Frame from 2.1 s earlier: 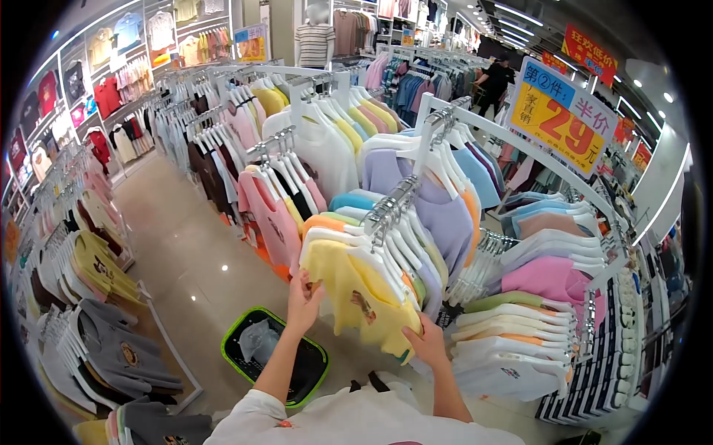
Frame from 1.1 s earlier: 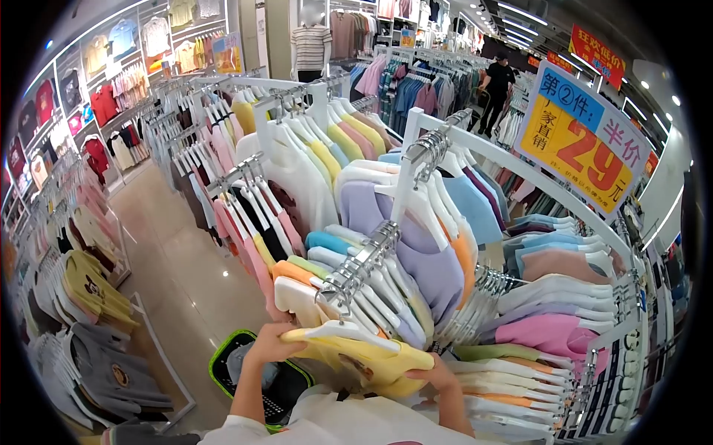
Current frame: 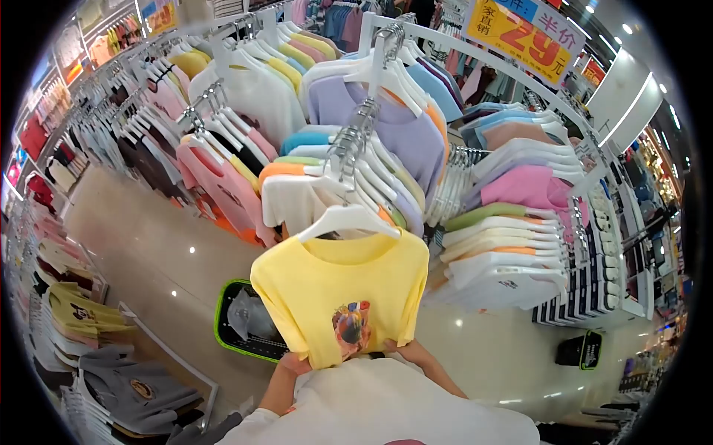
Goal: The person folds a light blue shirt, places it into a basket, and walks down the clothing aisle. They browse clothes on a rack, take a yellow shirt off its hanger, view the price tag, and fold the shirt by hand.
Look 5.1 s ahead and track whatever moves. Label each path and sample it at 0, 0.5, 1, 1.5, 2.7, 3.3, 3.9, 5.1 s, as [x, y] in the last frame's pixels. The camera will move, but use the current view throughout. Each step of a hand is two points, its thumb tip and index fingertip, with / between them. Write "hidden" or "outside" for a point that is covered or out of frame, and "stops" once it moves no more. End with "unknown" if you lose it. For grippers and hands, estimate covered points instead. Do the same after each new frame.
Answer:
yellow shirt with balloon print: [343, 303] [352, 305] [354, 318] [335, 319] [339, 317] [343, 320] [342, 322] [373, 354]
left hand: [303, 347]/[322, 335] [297, 353]/[319, 331] [314, 381]/[333, 362] [293, 361]/[314, 345] [293, 354]/[303, 342] [316, 373]/[317, 349] [307, 373]/[320, 356] [386, 425]/[381, 407]
right hand: [386, 342]/[385, 332] [426, 337]/[400, 321] [438, 338]/[408, 327] [412, 363]/[403, 341] [394, 358]/[388, 340] [395, 364]/[382, 355] [390, 372]/[380, 360] [397, 444]/[394, 420]

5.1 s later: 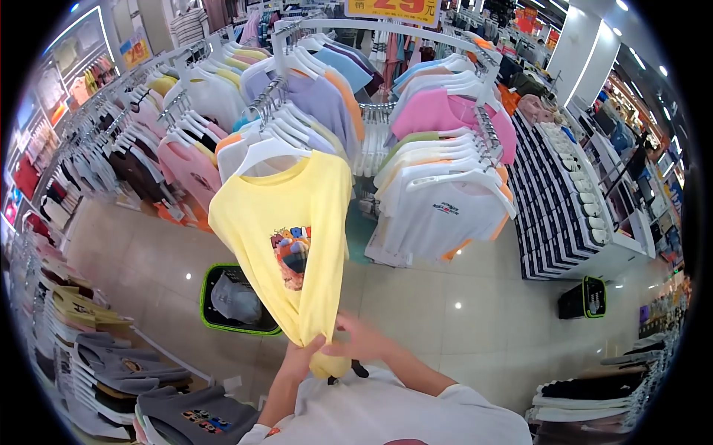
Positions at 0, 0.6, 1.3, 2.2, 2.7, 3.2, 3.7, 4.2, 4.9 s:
yellow shirt with balloon print: [287, 247] [273, 243] [272, 236] [270, 230] [265, 230] [251, 217] [262, 214] [260, 206] [259, 208]
left hand: [323, 338]/[318, 322] [298, 319]/[297, 306] [294, 309]/[294, 296] [274, 306]/[275, 293] [265, 304]/[275, 292] [228, 255]/[250, 250] [236, 254]/[260, 254] [223, 246]/[241, 233] [251, 256]/[263, 247]
right hand: [323, 347]/[319, 319] [494, 437]/[528, 407] [559, 392]/[556, 440] [214, 390]/[194, 383] [285, 333]/[289, 308] [276, 279]/[272, 273] [310, 247]/[303, 245] [296, 226]/[297, 236] [279, 238]/[280, 231]

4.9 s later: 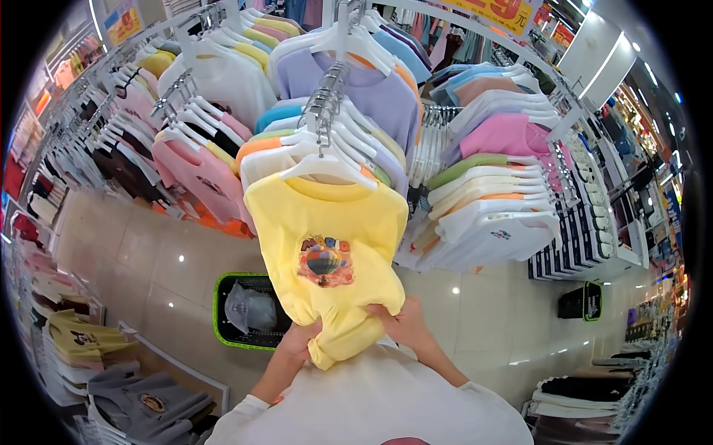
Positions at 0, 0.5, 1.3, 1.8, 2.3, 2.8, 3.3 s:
yellow shirt with balloon print: [326, 258] [334, 260] [333, 264] [332, 271] [337, 272] [330, 283] [336, 286]
left hand: [322, 320]/[327, 298] [294, 307]/[320, 297] [308, 330]/[327, 311] [315, 321]/[325, 299] [309, 326]/[309, 299] [261, 348]/[275, 320] [235, 355]/[257, 327]
right hand: [371, 308]/[368, 297] [374, 313]/[373, 298] [360, 322]/[361, 320] [366, 328]/[356, 314] [411, 290]/[386, 286] [446, 296]/[429, 283] [463, 291]/[448, 282]

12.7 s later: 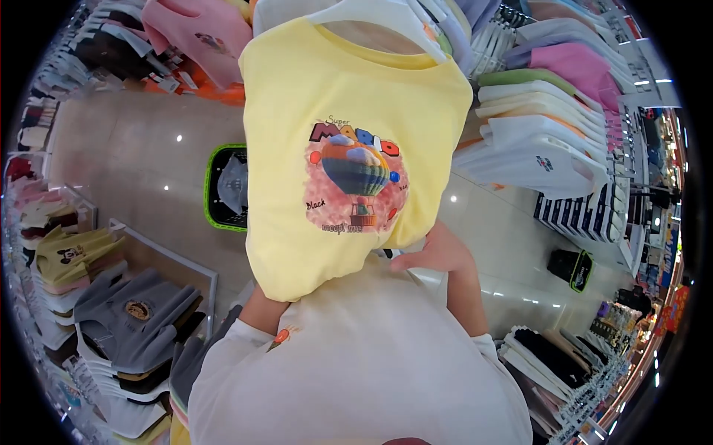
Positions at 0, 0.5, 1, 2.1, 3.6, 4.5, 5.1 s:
yellow shirt with balloon print: [351, 167] [326, 158] [331, 172] [333, 153] [347, 163] [374, 201] [381, 223]
right hand: [395, 258]/[388, 212] [473, 216]/[443, 192] [410, 250]/[400, 224] [385, 256]/[381, 248] [423, 300]/[404, 265] [442, 285]/[430, 267] [432, 306]/[424, 280]

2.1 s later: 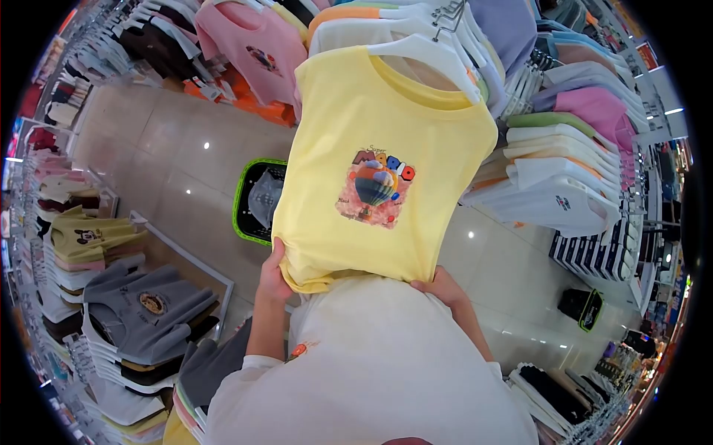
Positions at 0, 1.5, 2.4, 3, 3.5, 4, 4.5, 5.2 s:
yellow shirt with balloon print: [375, 180] [391, 191] [414, 228] [418, 248] [421, 255] [416, 230] [413, 213] [422, 203]
left hand: [277, 238]/[302, 230] [307, 258]/[315, 242] [342, 311]/[342, 296] [356, 326]/[353, 304] [361, 323]/[360, 305] [352, 317]/[354, 296] [357, 294]/[356, 275] [365, 289]/[357, 254]
right hand: [412, 281]/[409, 273] [447, 322]/[432, 289] [465, 309]/[455, 293] [454, 329]/[448, 304] [452, 329]/[445, 308] [464, 305]/[453, 287] [467, 287]/[451, 269] [474, 270]/[464, 250]

